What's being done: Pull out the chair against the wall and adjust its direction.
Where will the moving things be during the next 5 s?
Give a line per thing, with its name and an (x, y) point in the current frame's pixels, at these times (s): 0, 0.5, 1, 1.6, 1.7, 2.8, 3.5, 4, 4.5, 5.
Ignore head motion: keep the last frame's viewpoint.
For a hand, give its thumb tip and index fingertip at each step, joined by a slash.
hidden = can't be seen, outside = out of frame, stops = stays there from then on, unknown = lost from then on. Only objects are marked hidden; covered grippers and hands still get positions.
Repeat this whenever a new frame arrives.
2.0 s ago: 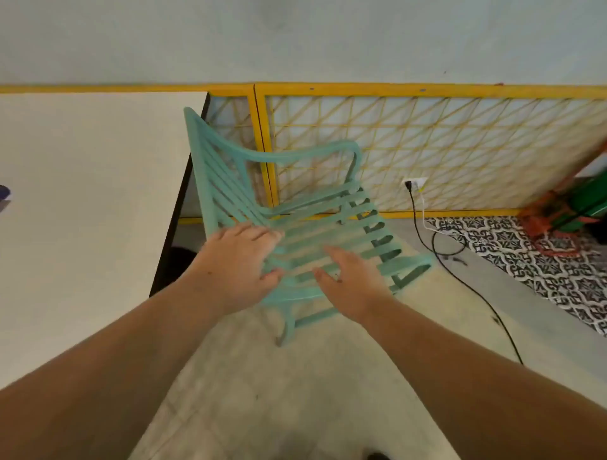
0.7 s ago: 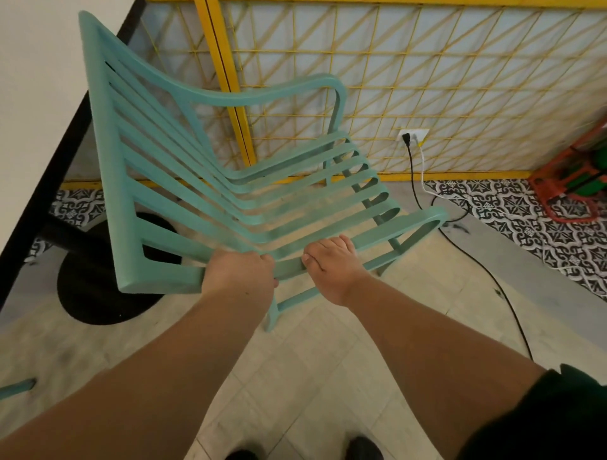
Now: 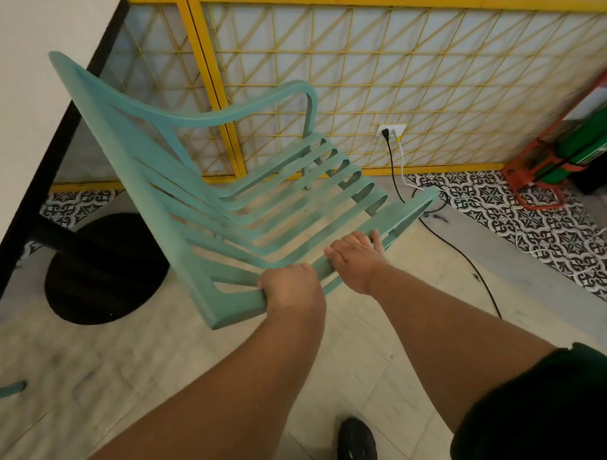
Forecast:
mint green slatted armchair: (245, 218) (278, 217) (296, 195) (247, 167) (245, 165) (332, 180) (374, 183) (388, 190) (363, 187) (346, 187)
left hand: (300, 281)/(295, 268) (331, 276)/(327, 267) (318, 206)/(298, 180) (258, 213)/(227, 221) (256, 213)/(225, 220) (352, 215)/(329, 236) (405, 219)/(378, 246) (373, 172)/(362, 163) (271, 156)/(239, 177) (265, 153)/(243, 175)
right hand: (331, 246)/(327, 253) (362, 241)/(357, 242) (362, 243)/(361, 243) (277, 252)/(267, 242) (232, 270)/(240, 284) (349, 277)/(365, 290) (412, 288)/(417, 294) (416, 287)/(416, 294) (384, 293)/(416, 291) (311, 217)/(343, 247)

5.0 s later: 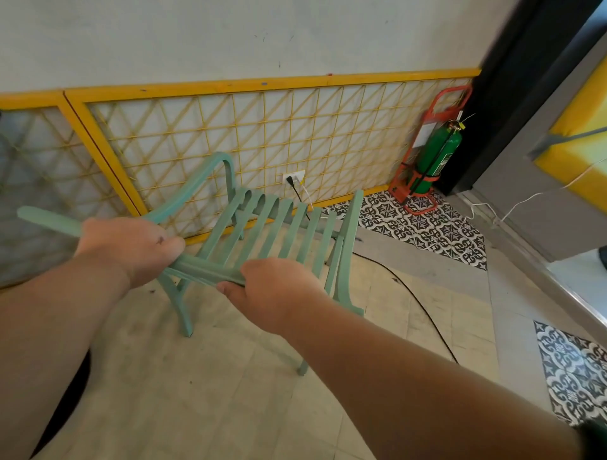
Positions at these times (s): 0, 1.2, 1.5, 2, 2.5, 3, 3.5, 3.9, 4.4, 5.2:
mint green slatted armchair: (249, 247) (275, 256) (278, 256) (273, 258) (262, 273) (233, 283) (233, 283) (253, 281) (277, 278) (304, 271)
left hand: (173, 233)/(156, 255) (249, 260)/(229, 296) (255, 261)/(241, 302) (275, 260)/(253, 297) (195, 279)/(166, 257) (199, 296)/(142, 324) (231, 301)/(162, 339) (272, 299)/(210, 344) (318, 303)/(276, 348) (350, 298)/(325, 313)
right hand: (222, 280)/(257, 296) (313, 260)/(343, 283) (322, 258)/(352, 279) (333, 254)/(360, 273) (289, 272)/(301, 241) (244, 294)/(299, 292) (272, 275)/(313, 280) (303, 251)/(335, 261) (344, 239)/(365, 246) (362, 223)/(380, 234)

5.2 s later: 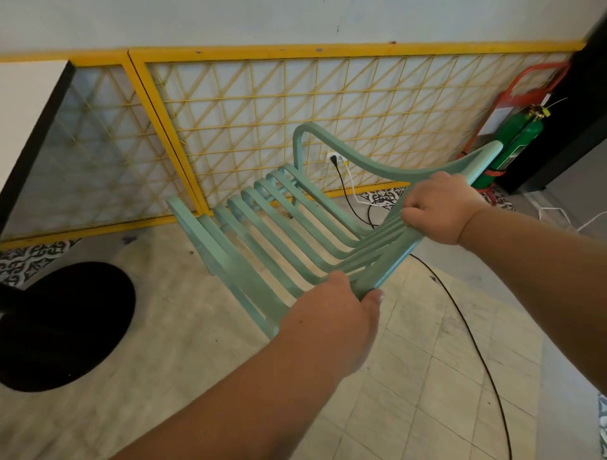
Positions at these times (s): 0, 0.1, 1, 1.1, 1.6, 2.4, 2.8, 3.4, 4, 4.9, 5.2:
mint green slatted armchair: (332, 248) (332, 248) (325, 251) (326, 251) (326, 256) (337, 261) (336, 264) (328, 264) (328, 263) (319, 251) (318, 253)
left hand: (378, 283)/(348, 295) (374, 279)/(349, 299) (270, 288)/(268, 301) (270, 288)/(268, 298) (286, 304)/(284, 315) (338, 329)/(327, 319) (349, 334)/(341, 307) (259, 307)/(234, 283) (274, 309)/(250, 297) (289, 308)/(265, 304) (286, 316)/(266, 295)
right hand: (405, 204)/(423, 220) (386, 220)/(399, 235) (295, 308)/(331, 308) (300, 308)/(333, 305) (338, 306)/(372, 304) (406, 299)/(441, 292) (410, 292)/(443, 290) (403, 301)/(426, 264) (423, 286)/(429, 251) (437, 250)/(440, 229) (407, 257)/(429, 228)

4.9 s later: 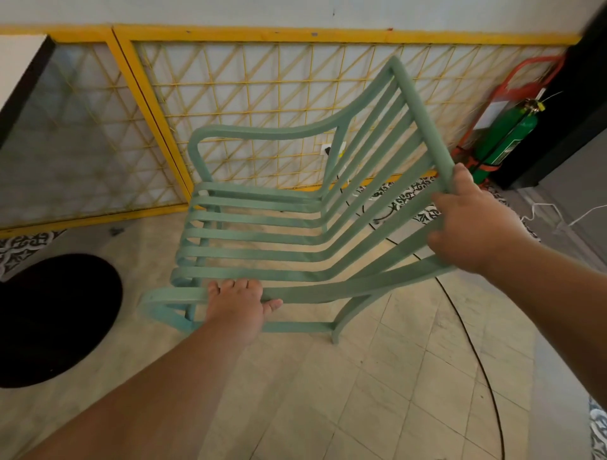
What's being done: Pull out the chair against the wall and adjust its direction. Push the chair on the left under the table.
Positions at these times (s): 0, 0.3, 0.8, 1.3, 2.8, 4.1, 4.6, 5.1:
mint green slatted armchair: (313, 237) (312, 239) (316, 238) (313, 237) (303, 229) (241, 238) stops
left hand: (281, 296)/(255, 293) (278, 304)/(257, 283) (263, 300)/(239, 298) (267, 298)/(244, 298) (285, 289)/(262, 295) outside unknown
right hand: (436, 233)/(440, 212) (405, 241)/(427, 211) (346, 293)/(378, 289) (347, 288)/(377, 284) (364, 269)/(387, 252) (297, 298)/(336, 181) outside/(125, 350) unknown

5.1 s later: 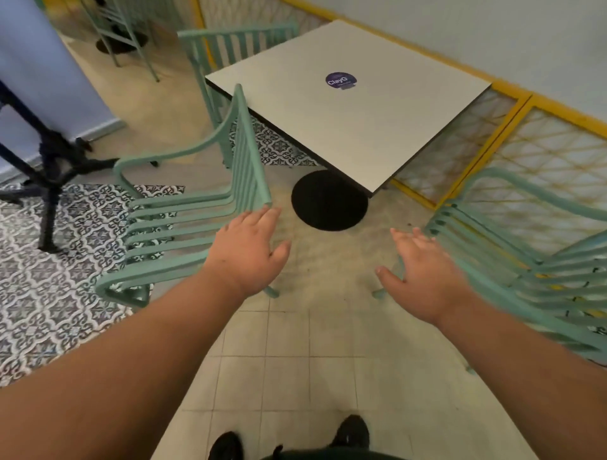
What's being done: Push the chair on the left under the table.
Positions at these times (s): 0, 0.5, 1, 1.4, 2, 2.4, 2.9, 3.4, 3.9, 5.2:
mint green slatted armchair: (218, 204) (218, 204) (218, 204) (218, 204) (214, 220) (213, 218) (204, 214) (193, 210) (183, 211) (190, 205)
left hand: (287, 239)/(277, 205) (131, 256)/(131, 219) (131, 220)/(128, 193) (159, 241)/(159, 221) (201, 258)/(196, 259) (201, 257)/(191, 259) (183, 255)/(172, 256) (161, 243)/(154, 254) (142, 235)/(138, 247) (203, 235)/(203, 205)
right hand: (378, 263)/(395, 226) (236, 265)/(260, 226) (202, 221)/(222, 193) (210, 240)/(229, 216) (218, 245)/(238, 227) (229, 236)/(238, 239) (213, 241)/(221, 243) (185, 237)/(192, 234) (170, 235)/(174, 233) (204, 173)/(209, 160)

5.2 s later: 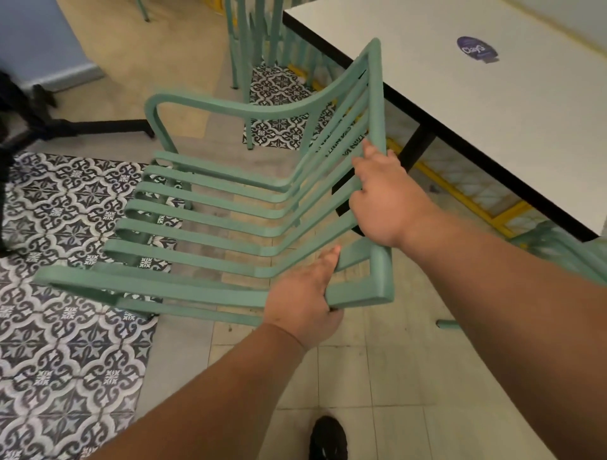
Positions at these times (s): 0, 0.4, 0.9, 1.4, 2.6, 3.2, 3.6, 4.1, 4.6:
mint green slatted armchair: (275, 223) (276, 224) (275, 233) (262, 245) (219, 254) (235, 233) (239, 236) (241, 248) (243, 243)
left hand: (343, 298)/(338, 241) (338, 302)/(338, 242) (325, 320)/(331, 259) (293, 340)/(305, 277) (193, 277)/(219, 256) (241, 279)/(252, 253) (239, 283)/(247, 273) (218, 303)/(238, 280) (175, 301)/(196, 283)
right hand: (359, 187)/(355, 159) (361, 194)/(352, 178) (354, 212)/(354, 194) (323, 246)/(330, 240) (243, 298)/(261, 235) (306, 203)/(336, 171) (309, 216)/(348, 184) (310, 252)/(362, 223) (285, 260)/(353, 241)

